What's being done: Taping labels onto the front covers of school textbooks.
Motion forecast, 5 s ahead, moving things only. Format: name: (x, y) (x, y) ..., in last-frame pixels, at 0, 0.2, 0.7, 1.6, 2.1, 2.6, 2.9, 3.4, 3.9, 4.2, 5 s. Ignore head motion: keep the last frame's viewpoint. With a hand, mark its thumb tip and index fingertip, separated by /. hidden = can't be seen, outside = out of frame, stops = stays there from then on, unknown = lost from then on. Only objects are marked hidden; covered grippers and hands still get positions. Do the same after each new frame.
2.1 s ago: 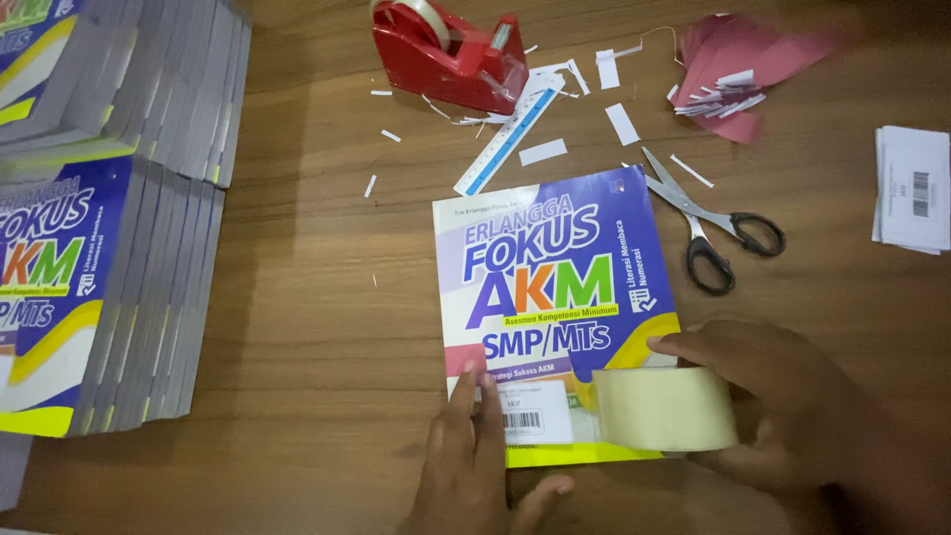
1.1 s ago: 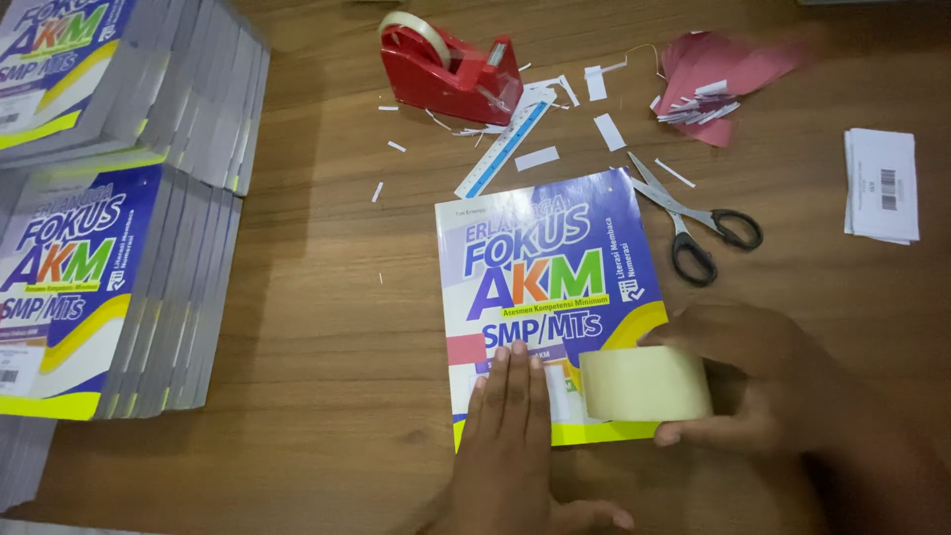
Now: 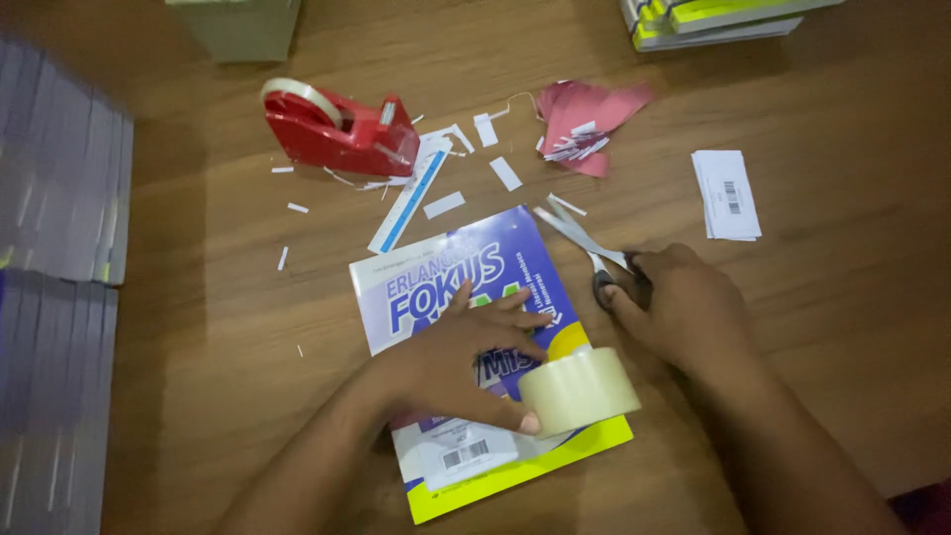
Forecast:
purple and yellow Fokus AKM textbook: (483, 357) (488, 355) (499, 347) (499, 347) (499, 347) (499, 347) (499, 347) (499, 347) (499, 347) (499, 347) (496, 338)
roll of wide clear tape: (580, 391) (577, 393) (568, 389) (565, 389) (569, 386) (569, 386) (571, 388) (548, 256) (447, 296) (452, 288) (452, 288)
black-handled scissors: (599, 259) (650, 287) outside (555, 496) (559, 498) (565, 496) (565, 491) (565, 480) (689, 379) (683, 241) (643, 251)
left hand: (525, 434)/(539, 370) (521, 432)/(518, 391) (522, 425)/(515, 386) (516, 423)/(518, 378) (517, 424)/(518, 378) (517, 422)/(520, 379) (521, 424)/(535, 379) (515, 322)/(527, 254) (445, 354)/(448, 328) (529, 494)/(464, 398) (617, 534)/(534, 374)
right hand: (617, 295)/(640, 271) (665, 308)/(660, 289) outside outside outside outside outside outside/(563, 524) (701, 425)/(633, 387) (654, 304)/(631, 264) (612, 280)/(589, 252)

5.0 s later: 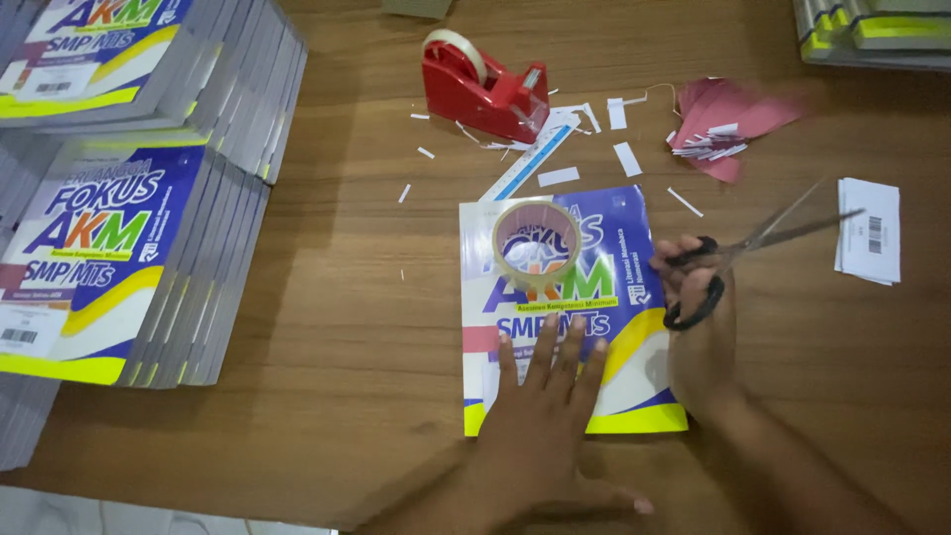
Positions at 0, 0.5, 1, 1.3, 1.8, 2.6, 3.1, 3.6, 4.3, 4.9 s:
purple and yellow Fokus AKM textbook: (565, 306) (555, 324) (559, 300) stops
roll of wide clear tape: (536, 244) (536, 244) (536, 244) (533, 244) (566, 228) (559, 307) (566, 351) (593, 336) (609, 356) (613, 365)
black-handled scissors: (737, 253) (650, 222) (606, 222) (600, 193) stops
left hand: (641, 511)/(594, 346) (525, 453)/(490, 357) (508, 455)/(485, 366) (518, 451)/(501, 370) (523, 435)/(524, 355) (533, 348)/(519, 267) (512, 317)/(511, 321) (506, 342)/(502, 348) (496, 310)/(495, 317) (461, 345)/(466, 317)
right hand: (698, 273)/(679, 245) (649, 278)/(700, 219) (583, 296)/(597, 235) (550, 300)/(545, 279) (571, 287)/(578, 257) (577, 372)/(574, 339) (570, 405)/(564, 367) (578, 356)/(590, 311) (584, 384)/(604, 317) (601, 410)/(596, 322)

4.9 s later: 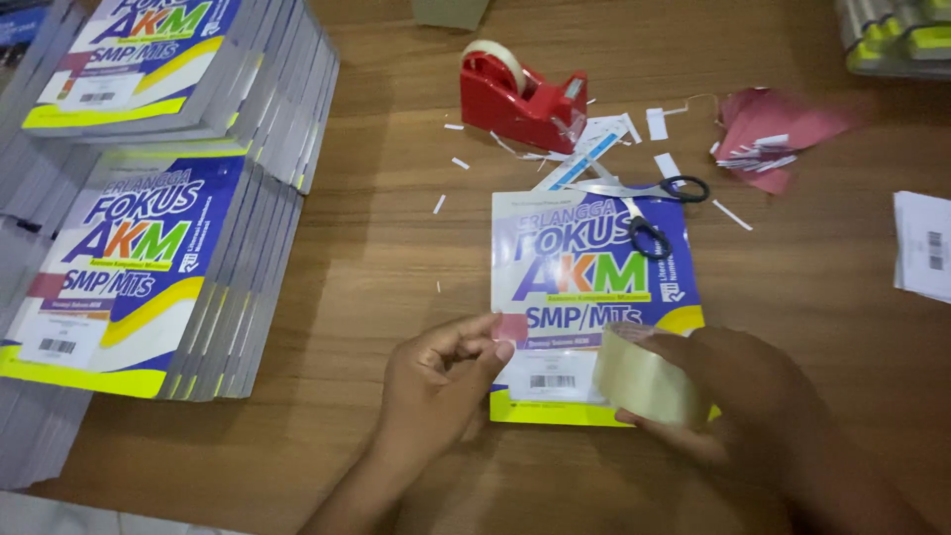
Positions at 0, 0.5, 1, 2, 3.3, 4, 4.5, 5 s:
roll of wide clear tape: (652, 377) (652, 386) (663, 396) (650, 405) (657, 411) (658, 399) (683, 388) (678, 385)
left hand: (501, 355)/(504, 327) (502, 358)/(504, 360) (511, 384)/(516, 378) (512, 399)/(501, 363) (514, 402)/(522, 372) (590, 497)/(543, 355) (625, 511)/(541, 350) (657, 534)/(585, 354)
right hand: (639, 423)/(634, 335) (659, 448)/(658, 364) (695, 471)/(663, 376) (662, 445)/(647, 406) (671, 492)/(638, 392) (719, 453)/(669, 373) (704, 445)/(674, 349) (702, 438)/(677, 339)

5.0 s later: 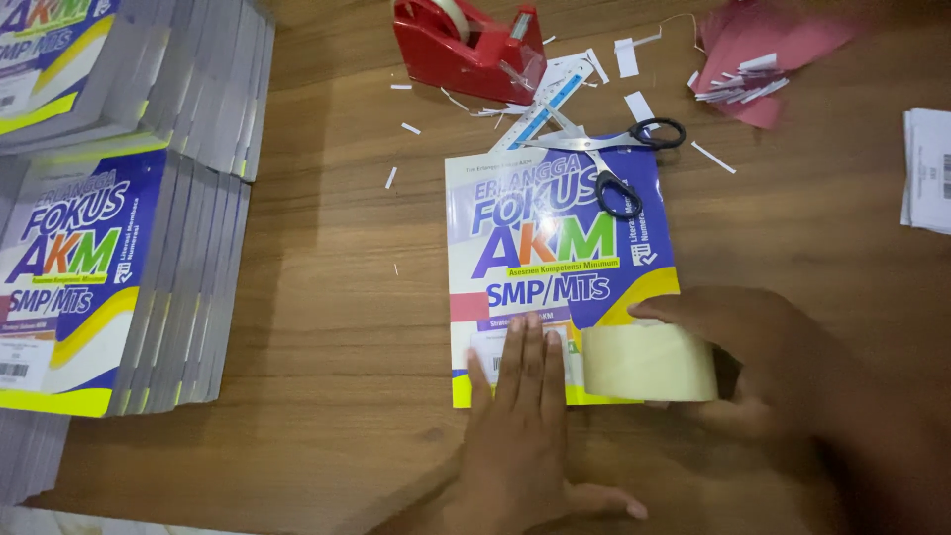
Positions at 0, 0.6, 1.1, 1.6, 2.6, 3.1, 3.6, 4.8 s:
purple and yellow Fokus AKM textbook: (562, 273) (562, 273) (546, 284) (542, 273) stops
roll of wide clear tape: (649, 363) (647, 350) (637, 363) (652, 346) (675, 317) stops
black-handled scissors: (600, 153) (600, 153) (600, 153) (648, 164) (650, 447) (625, 433) (623, 428) (633, 429)
left hand: (637, 513)/(549, 336) (594, 434)/(565, 332) (574, 382)/(592, 293) (592, 372)/(590, 292) (607, 346)/(575, 305) (608, 348)/(568, 303) (608, 348)/(564, 303) (613, 350)/(600, 306)
right hand: (679, 416)/(647, 312) (680, 426)/(654, 318) (623, 216)/(646, 150) (659, 195)/(660, 163) (658, 506)/(676, 513) (616, 466)/(627, 497) (613, 463)/(622, 490) (623, 477)/(637, 492)

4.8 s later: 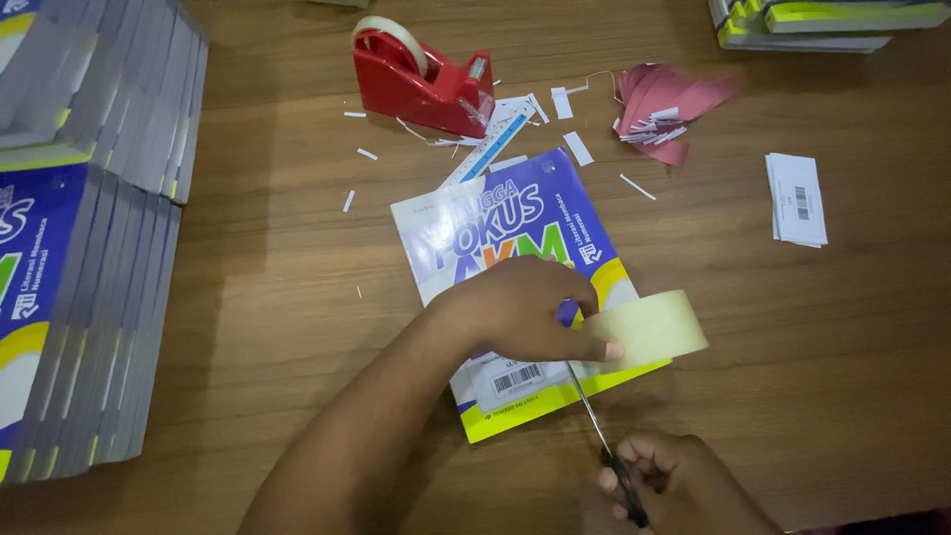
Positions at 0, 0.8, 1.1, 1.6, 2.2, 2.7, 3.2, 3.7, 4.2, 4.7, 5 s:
roll of wide clear tape: (646, 330) (681, 263) (691, 205) (699, 221) stops
black-handled scissors: (603, 440) (753, 359) (736, 272) (758, 278) (754, 266) stops
left hand: (607, 356)/(581, 320) (647, 298)/(648, 257) (668, 249)/(700, 207) (563, 297)/(549, 253) (489, 350)/(469, 292) (495, 346)/(469, 289) (494, 440)/(474, 297) (490, 438)/(470, 288) (521, 374)/(481, 291) (466, 318)/(422, 276) (505, 352)/(425, 282)
right hand: (605, 485)/(620, 496) (756, 414)/(754, 368) (758, 326)/(778, 300) (732, 336)/(749, 334) (529, 449)/(542, 333) (564, 424)/(561, 359) (586, 393)/(609, 377) (489, 414)/(530, 377) (555, 337)/(596, 324) (602, 299)/(615, 272) (601, 304)/(610, 254)

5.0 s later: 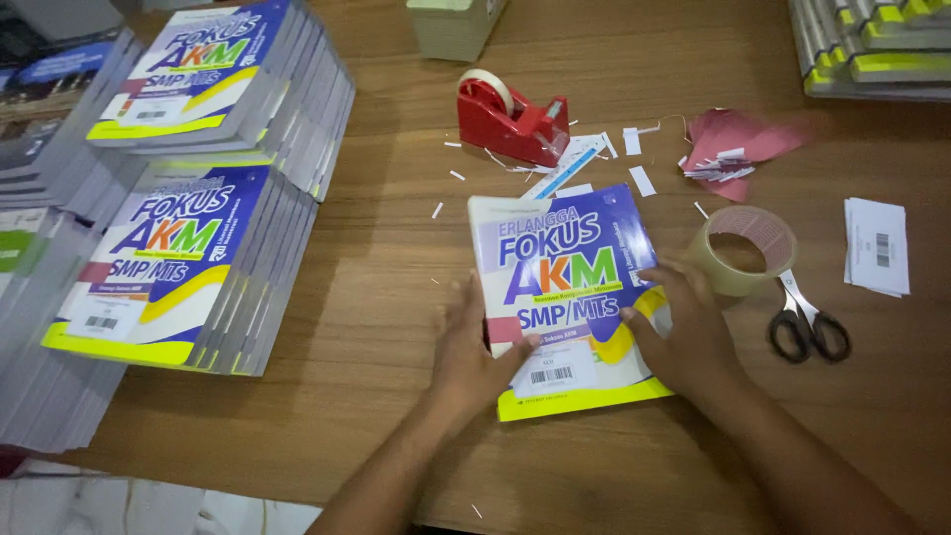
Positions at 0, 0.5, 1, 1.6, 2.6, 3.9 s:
purple and yellow Fokus AKM textbook: (574, 297) (570, 269) (431, 283) (95, 279) (46, 278) hidden
left hand: (530, 340)/(474, 278) (463, 313)/(455, 277) (284, 377)/(302, 338) outside (54, 403)/outside (866, 139)/(895, 43)
right hand: (625, 317)/(639, 274) (626, 309)/(639, 305) (506, 308)/(507, 292) (177, 304)/(204, 264) (158, 335)/(171, 253) (934, 96)/outside

